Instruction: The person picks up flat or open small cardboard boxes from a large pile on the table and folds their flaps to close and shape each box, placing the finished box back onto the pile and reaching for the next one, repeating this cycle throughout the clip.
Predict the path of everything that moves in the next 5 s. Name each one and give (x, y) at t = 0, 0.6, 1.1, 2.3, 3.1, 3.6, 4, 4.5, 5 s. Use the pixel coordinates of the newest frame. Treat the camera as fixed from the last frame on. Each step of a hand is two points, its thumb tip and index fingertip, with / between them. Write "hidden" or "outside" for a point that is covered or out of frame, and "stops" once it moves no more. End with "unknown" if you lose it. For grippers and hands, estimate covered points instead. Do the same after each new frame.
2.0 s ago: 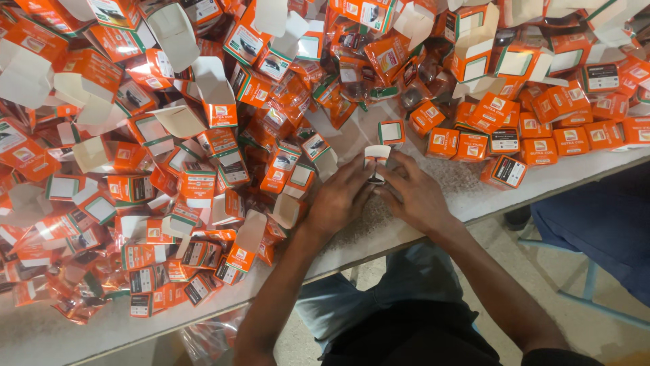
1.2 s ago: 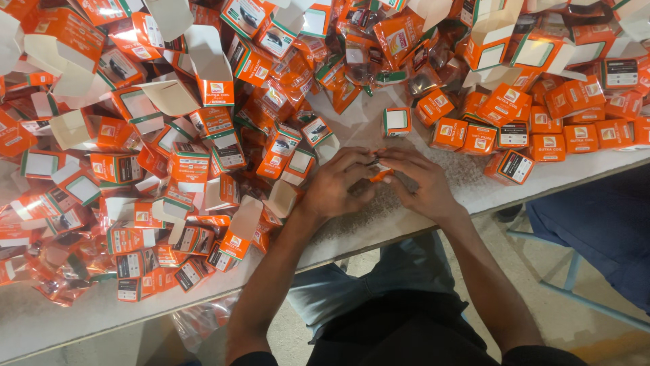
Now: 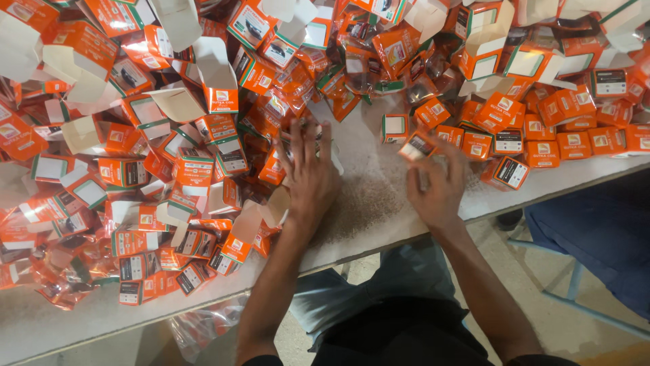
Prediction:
small orange cardboard box: (321, 142) (349, 185) (370, 181) (373, 171) (362, 168) (362, 168) (359, 167) (358, 160) (361, 156)
orange and clear plastic packet: hidden hidden hidden (386, 157) (363, 171) (360, 176) (356, 174) (358, 165) (361, 162)
left hand: (329, 163)/(328, 127) (351, 184)/(353, 157) (372, 206)/(370, 159) (387, 200)/(371, 154) (379, 196)/(367, 150) (376, 194)/(366, 151) (372, 192)/(360, 150) (365, 184)/(350, 148) (364, 182)/(358, 154)
right hand: (410, 168)/(415, 163) (356, 218)/(365, 176) (397, 169)/(394, 148) (390, 171)/(397, 172) (372, 193)/(362, 173) (370, 180)/(363, 166) (364, 184)/(360, 170) (363, 196)/(359, 163) (372, 184)/(373, 152)

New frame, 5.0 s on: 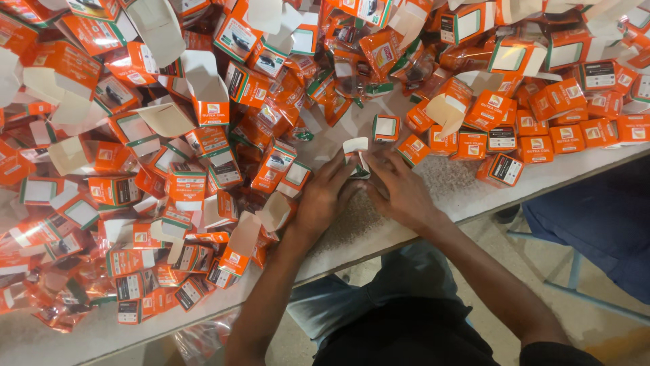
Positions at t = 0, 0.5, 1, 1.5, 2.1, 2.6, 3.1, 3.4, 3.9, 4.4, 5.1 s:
small orange cardboard box: (356, 160) (359, 161) (365, 169) (363, 181) (364, 179) (382, 180) (405, 147) stops
small orange cardboard box: (274, 168) (274, 168) (274, 168) (274, 168) (274, 168) (274, 168) (269, 157) (276, 161) (332, 161) (349, 164) (367, 173)
orange and clear plastic packet: hidden hidden hidden hidden hidden (345, 78) (345, 78) (345, 78) (363, 89) (408, 189) (374, 177)
left hand: (361, 186)/(353, 158) (360, 184)/(352, 153) (362, 190)/(359, 172) (360, 196)/(361, 181) (363, 201)/(358, 187) (340, 184)/(342, 159) (300, 168)/(285, 141) (288, 162)/(273, 145) (332, 182)/(323, 154) (364, 182)/(334, 149) (376, 198)/(361, 157)
right hand: (369, 188)/(368, 155) (365, 184)/(366, 150) (371, 191)/(366, 170) (373, 191)/(366, 169) (376, 195)/(368, 184) (386, 189)/(394, 178) (406, 159)/(411, 138) (340, 135)/(341, 102) (355, 94)/(366, 69) (410, 195)/(416, 163) (388, 173)/(391, 160)

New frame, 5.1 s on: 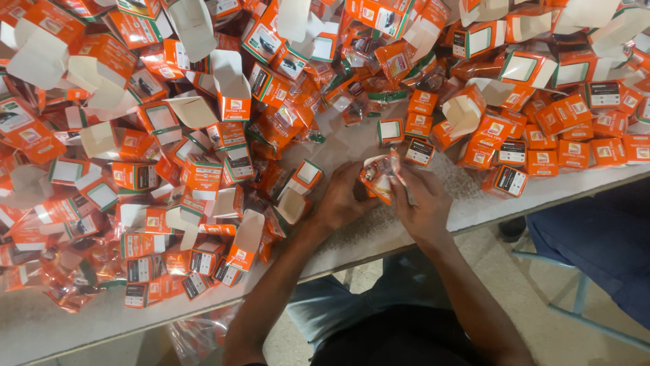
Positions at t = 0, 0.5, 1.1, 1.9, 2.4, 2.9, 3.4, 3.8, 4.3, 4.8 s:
small orange cardboard box: (375, 178) (377, 181) (375, 183) (378, 178) (380, 173) (378, 183) (379, 189) (377, 192) (382, 189) (447, 181)
small orange cardboard box: (304, 177) (304, 177) (304, 177) (304, 177) (304, 177) (304, 177) (304, 177) (304, 177) (304, 177) (317, 167)
left hand: (382, 202)/(370, 162) (379, 210)/(374, 167) (380, 204)/(372, 166) (379, 198)/(366, 170) (377, 196)/(375, 173) (375, 197)/(367, 175) (367, 203)/(372, 193) (374, 206)/(375, 190) (360, 204)/(364, 186) (328, 177)/(298, 150)
right hand: (395, 177)/(399, 165) (380, 215)/(378, 183) (381, 194)/(380, 180) (370, 213)/(376, 179) (381, 202)/(380, 179) (384, 201)/(388, 188) (388, 209)/(386, 185) (386, 200)/(384, 189) (386, 207)/(386, 196) (351, 156)/(349, 127)

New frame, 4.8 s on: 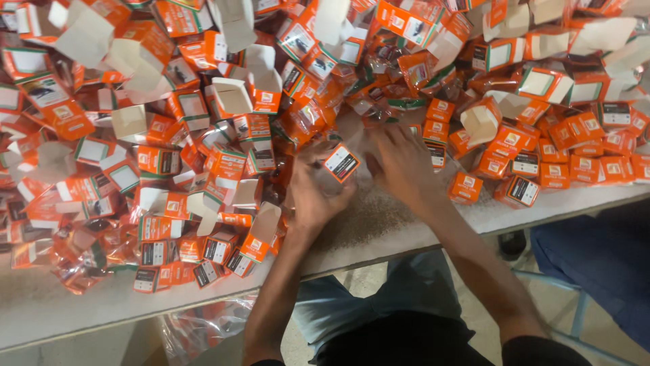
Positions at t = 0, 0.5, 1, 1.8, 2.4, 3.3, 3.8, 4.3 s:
small orange cardboard box: (340, 164) (369, 164) (404, 191) (395, 186) (394, 187) (395, 184) (396, 180) (397, 191)
orange and clear plastic packet: hidden (401, 89) (423, 190) (395, 198) (393, 198) (394, 190) (395, 189) hidden
left hand: (349, 175)/(324, 145) (368, 191)/(356, 156) (395, 217)/(394, 178) (388, 223)/(391, 176) (390, 222)/(388, 179) (391, 209)/(384, 172) (389, 206)/(393, 177) (390, 205)/(393, 191)
right hand: (372, 156)/(373, 128) (392, 112)/(407, 78) (421, 202)/(435, 190) (402, 217)/(405, 189) (397, 208)/(399, 197) (383, 219)/(393, 182) (400, 203)/(408, 173) (401, 204)/(402, 191)

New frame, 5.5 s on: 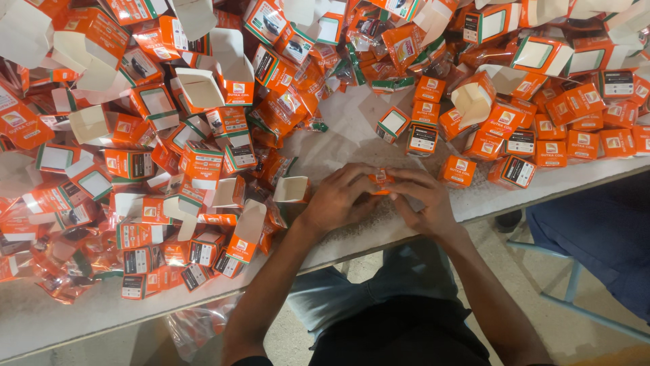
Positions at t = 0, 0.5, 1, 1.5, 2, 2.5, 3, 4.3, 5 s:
small orange cardboard box: (381, 181) (384, 180) (405, 162) (412, 164) stops
small orange cardboard box: (292, 190) (292, 190) (292, 190) (306, 183) (352, 190) (359, 176) (364, 177) (358, 178) (358, 179)
orange and clear plastic packet: hidden hidden hidden hidden (369, 130) (416, 206) (369, 192) (358, 185) (356, 187)
left hand: (378, 201)/(376, 187) (378, 198)/(376, 190) (367, 198)/(373, 177) (311, 204)/(306, 195) (368, 206)/(359, 196) (370, 199)/(364, 169) (363, 207)/(366, 163) (364, 202)/(359, 166) (360, 204)/(343, 167)
right hand: (393, 193)/(387, 184) (393, 192)/(390, 181) (405, 186)/(406, 178) (330, 159)/(336, 135) (365, 137)/(359, 121) (414, 209)/(414, 190) (365, 209)/(372, 184) (345, 222)/(355, 178) (347, 220)/(363, 178)

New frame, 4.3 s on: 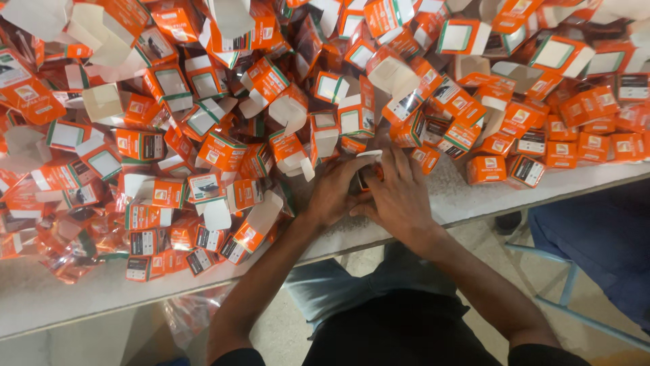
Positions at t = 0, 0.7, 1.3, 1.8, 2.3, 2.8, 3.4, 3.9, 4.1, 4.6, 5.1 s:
small orange cardboard box: (368, 171) (367, 172) (362, 168) (361, 167) (363, 168) (364, 184) (366, 178) (373, 168) (394, 155) stops
small orange cardboard box: (289, 154) (289, 154) (289, 154) (289, 154) (289, 154) (289, 154) (289, 154) (289, 154) (291, 151) (324, 199) (375, 197)
left hand: (372, 195)/(370, 158) (368, 196)/(353, 159) (360, 190)/(350, 160) (358, 185)/(349, 157) (360, 192)/(361, 164) (353, 199)/(351, 185) (361, 198)/(360, 187) (350, 203)/(354, 190) (315, 161)/(307, 146) (346, 200)/(321, 182) (382, 216)/(383, 181)
right hand: (353, 213)/(365, 170) (354, 212)/(372, 171) (363, 196)/(369, 165) (368, 188)/(369, 161) (368, 189)/(367, 172) (377, 196)/(382, 191) (378, 192)/(371, 182) (383, 187)/(381, 173) (393, 182)/(390, 168) (383, 154)/(382, 142) (305, 28)/(300, 19)

